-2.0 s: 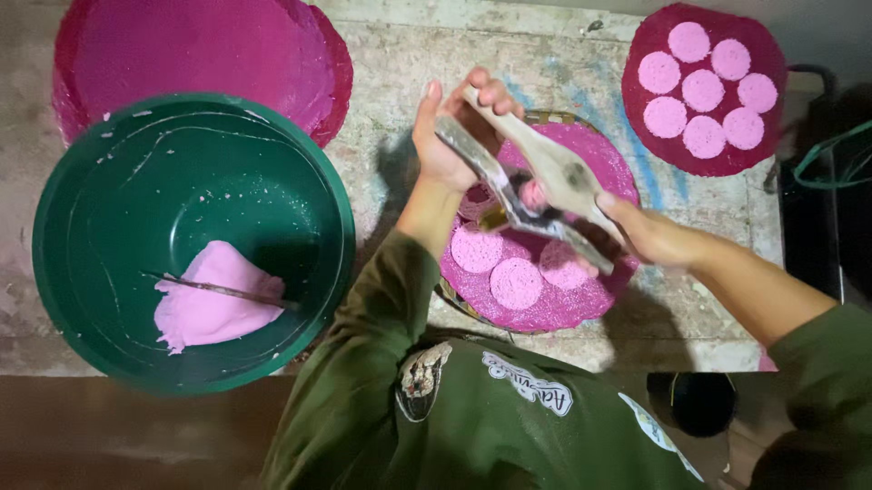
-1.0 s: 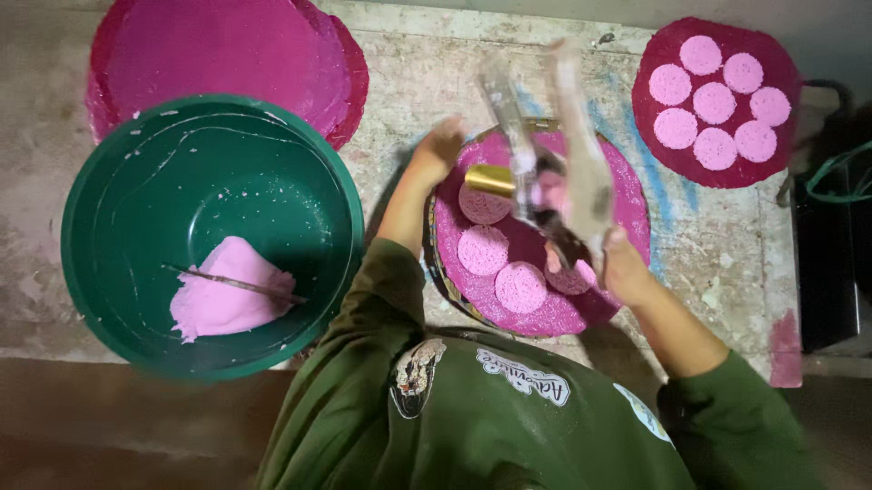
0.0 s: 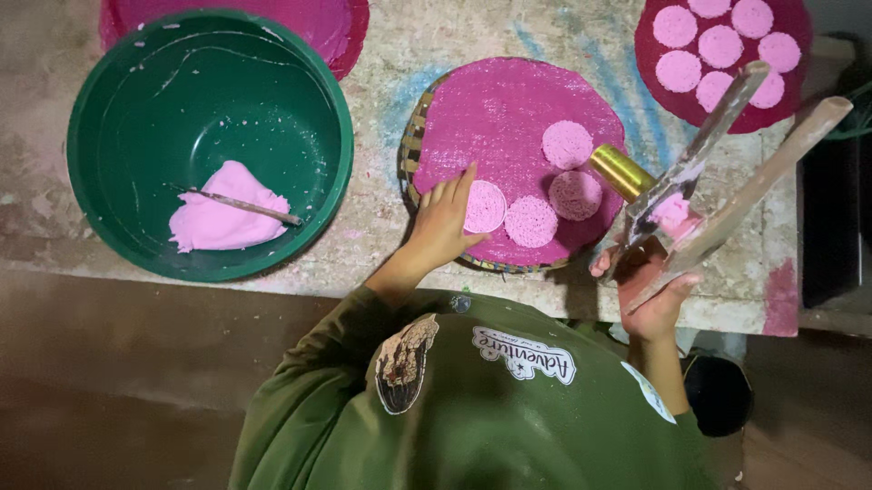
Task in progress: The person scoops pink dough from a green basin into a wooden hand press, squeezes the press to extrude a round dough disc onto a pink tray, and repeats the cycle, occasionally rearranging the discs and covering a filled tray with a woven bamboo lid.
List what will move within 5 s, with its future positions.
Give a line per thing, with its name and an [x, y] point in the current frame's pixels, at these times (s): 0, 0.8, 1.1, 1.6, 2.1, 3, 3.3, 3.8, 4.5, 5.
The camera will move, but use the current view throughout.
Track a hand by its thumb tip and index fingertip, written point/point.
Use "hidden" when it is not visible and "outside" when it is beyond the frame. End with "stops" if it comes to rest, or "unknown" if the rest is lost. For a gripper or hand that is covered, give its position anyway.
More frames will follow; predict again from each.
wooden hand press with brass barrel: [674, 215] [625, 191] [499, 192] [462, 143] [479, 130] [483, 131] [481, 139] [686, 204] [723, 288] [360, 331]
thin white ring mould: [480, 207] [462, 171] [456, 169] [456, 169] [456, 169] [456, 169] [456, 169] [459, 172] [510, 169] [510, 169]
left hand: [486, 240]/[469, 163] [454, 178]/[445, 134] [392, 90]/[460, 74] [353, 73]/[372, 85] [383, 63]/[394, 75] [387, 59]/[404, 70] [390, 67]/[425, 61] [451, 203]/[467, 136] [488, 192]/[528, 95] [362, 303]/[375, 291]
right hand: [706, 280]/[630, 233] [660, 243]/[602, 224] [566, 196]/[546, 245] [501, 147]/[523, 196] [513, 142]/[531, 165] [517, 143]/[538, 169] [525, 162]/[522, 182] [703, 255]/[641, 249] [707, 348]/[676, 310] [414, 340]/[392, 236]

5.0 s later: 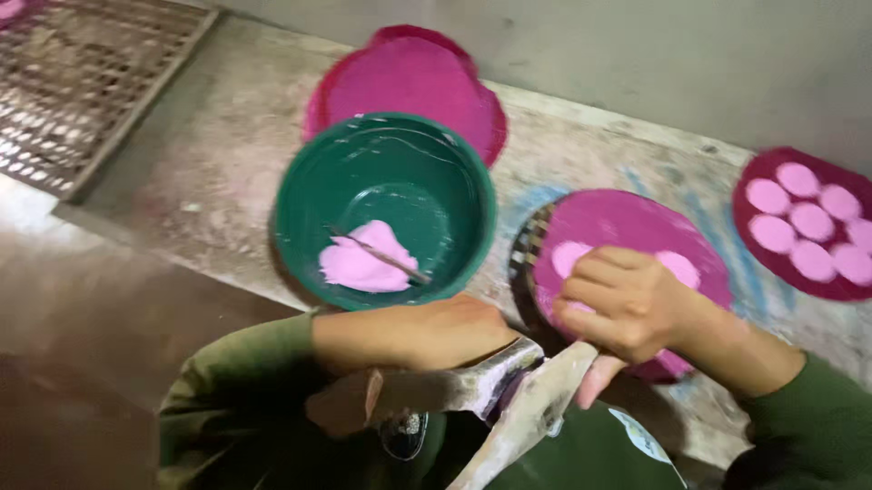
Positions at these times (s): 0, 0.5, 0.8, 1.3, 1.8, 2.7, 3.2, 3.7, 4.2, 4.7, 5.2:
wooden hand press with brass barrel: [507, 392] [369, 305] [371, 235] [299, 206] [316, 224] [316, 213] [349, 221] [324, 207] [333, 209] [320, 196] [334, 201]
flat wooden stick spatula: [379, 255] [379, 255] [388, 258] [401, 263] [396, 265] [414, 294] [412, 220] [353, 187] [343, 167] [363, 183] [352, 190]
left hand: [500, 368]/[509, 361] [350, 285]/[362, 274] [319, 258]/[358, 253] [311, 217]/[296, 206] [333, 222]/[307, 199] [335, 214]/[310, 189] [357, 238]/[340, 190] [339, 218]/[324, 179] [339, 224]/[313, 165] [338, 220]/[313, 169] [341, 205]/[334, 178]
right hand: [578, 409]/[569, 312] [446, 309]/[440, 306] [457, 208]/[443, 188] [425, 268]/[423, 246] [425, 285]/[413, 261] [442, 318]/[417, 295] [439, 226]/[442, 229] [413, 199]/[405, 193] [403, 185]/[401, 181] [398, 203]/[392, 196] [373, 210]/[356, 197]

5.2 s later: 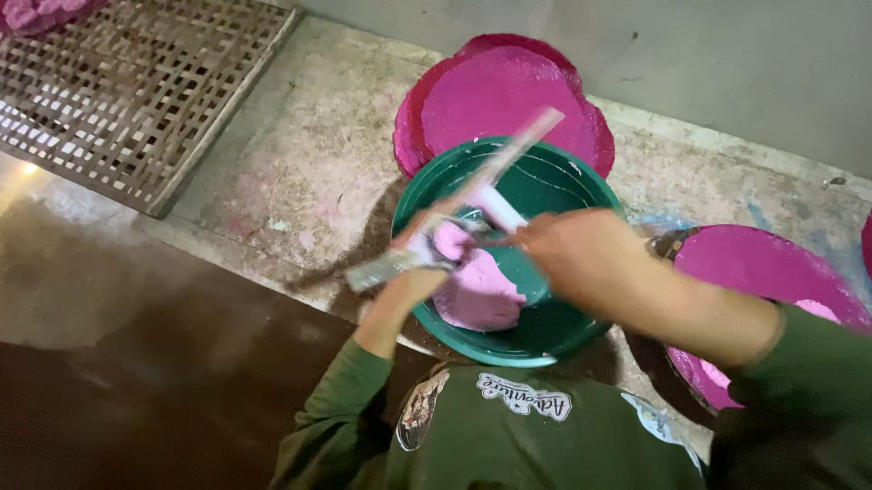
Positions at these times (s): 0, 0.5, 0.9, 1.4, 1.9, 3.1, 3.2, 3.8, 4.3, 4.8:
wooden hand press with brass barrel: [450, 229] [414, 197] [383, 177] [617, 294] [719, 432] [815, 359] [800, 347] [789, 337] [758, 329] [775, 326]
flat wooden stick spatula: [525, 240] [473, 253] [468, 257] [471, 301] stops
left hand: [459, 234]/[449, 204] [427, 214]/[401, 179] [400, 195]/[375, 172] [581, 335]/[600, 310] [695, 427]/[684, 385] [724, 268]/[739, 259] [705, 261]/[718, 256] [697, 246]/[712, 257] [689, 236]/[697, 243] [706, 232]/[716, 240]
right hand: [534, 257]/[511, 240] [499, 269]/[484, 243] [489, 280]/[475, 256] [736, 249]/[711, 176] [789, 485]/[816, 461] outside/[835, 433] [858, 369]/[836, 433] [843, 369]/[844, 423] [800, 362]/[786, 402] [818, 358]/[812, 402]

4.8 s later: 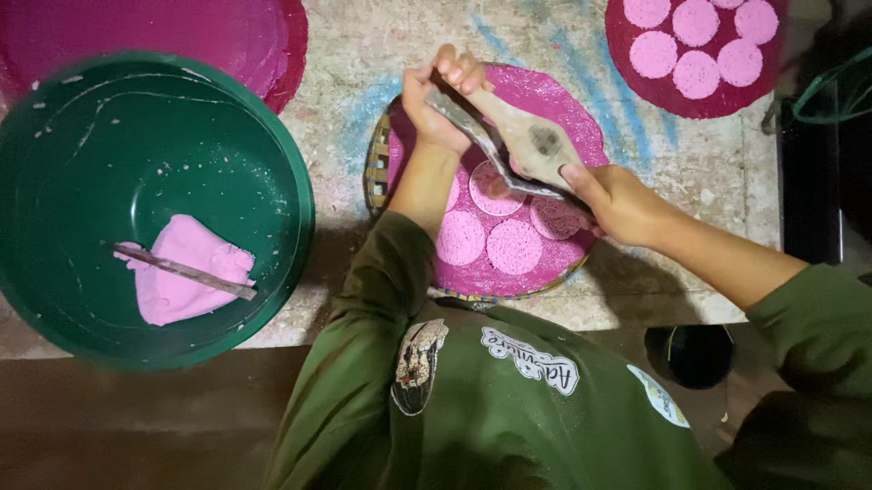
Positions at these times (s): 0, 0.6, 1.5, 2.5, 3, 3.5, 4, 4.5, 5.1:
wooden hand press with brass barrel: [526, 150] [602, 162] [683, 215] [640, 215] [625, 198] [488, 162] [464, 165] [453, 149] [467, 147]
round pink mesh tray on woven base: [490, 181] [490, 181] [490, 181] [505, 178] [518, 165] stops
thin white ring mould: [497, 188] [496, 187] [444, 198] stops
left hand: [425, 61]/[439, 68] [482, 215]/[483, 140] [416, 133]/[394, 57] [421, 236]/[398, 203] [444, 231]/[403, 198] [327, 76]/[390, 78] [341, 113]/[372, 127] [332, 88]/[362, 106] [352, 77]/[381, 95]
right hand: [570, 168]/[582, 212] [646, 237]/[589, 210] [699, 284]/[647, 232] [670, 278]/[616, 262] [655, 260]/[589, 225] [547, 159]/[549, 215] [510, 169]/[536, 208] [492, 160]/[512, 181] [507, 150]/[524, 177]

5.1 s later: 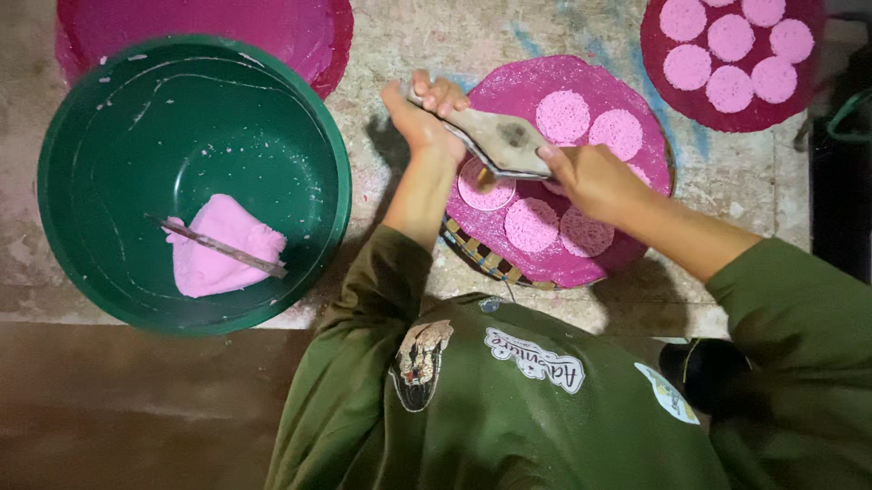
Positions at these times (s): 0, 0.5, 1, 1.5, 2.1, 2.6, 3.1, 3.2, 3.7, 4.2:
wooden hand press with brass barrel: [501, 144] [516, 132] [615, 118] [705, 178] [512, 315] [355, 411] [179, 224] [174, 188] [125, 218] [130, 224]
thin white ring mould: [486, 182] [486, 182] [488, 181] [494, 128] [506, 114] stops
flat wooden stick spatula: [222, 248] [222, 248] [222, 248] [222, 248] [222, 248] [222, 248] [222, 248] [222, 248] [274, 169] [252, 205]
left hand: [394, 73]/[421, 91] [445, 114]/[490, 138] [485, 218]/[468, 136] [491, 161]/[485, 82] [525, 350]/[586, 290] [332, 401]/[353, 378] [213, 278]/[253, 264] [185, 238]/[194, 226] [153, 215]/[102, 199] [152, 212]/[106, 194]
right hand: [542, 148]/[555, 177] [563, 147]/[571, 172] [657, 166]/[614, 191] [726, 233]/[668, 225] [567, 369]/[608, 323] [437, 459]/[455, 395] [237, 133]/[189, 118] [210, 147]/[161, 100] [302, 170]/[292, 164] [281, 215]/[286, 211]

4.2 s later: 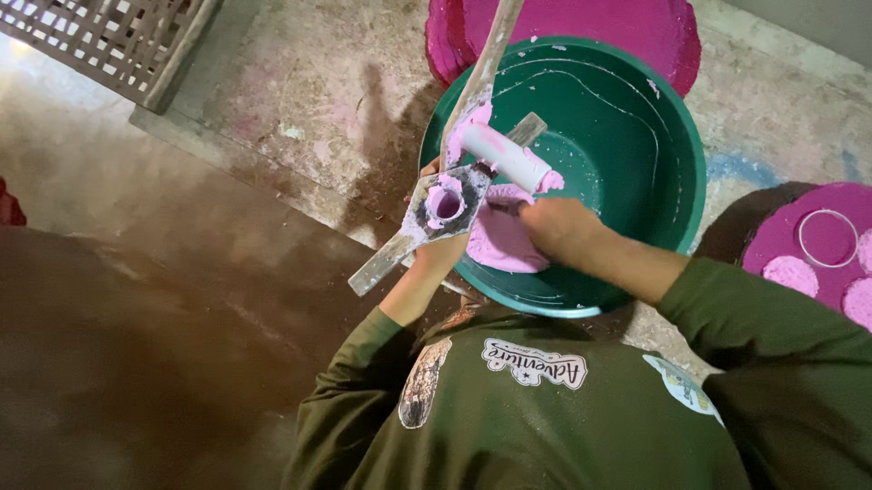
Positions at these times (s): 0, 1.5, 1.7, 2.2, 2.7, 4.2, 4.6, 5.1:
wooden hand press with brass barrel: [456, 188] [522, 174] [507, 173] [534, 165] [485, 126] [494, 138] [663, 257] [761, 359]
flat wooden stick spatula: [518, 207] [614, 175] [585, 191] [603, 184] [519, 156] [567, 238] stops
left hand: [479, 187]/[455, 156] [533, 204]/[524, 155] [512, 191]/[512, 176] [545, 176]/[540, 120] [485, 138]/[461, 84] [498, 199]/[508, 189] [636, 266]/[631, 233] [719, 375]/[730, 336]
right hand: [537, 227]/[536, 223] [576, 201]/[567, 181] [605, 209]/[569, 185] [610, 205]/[593, 190] [558, 203]/[544, 164] [575, 199]/[556, 150] outside/[863, 215] [814, 411]/outside

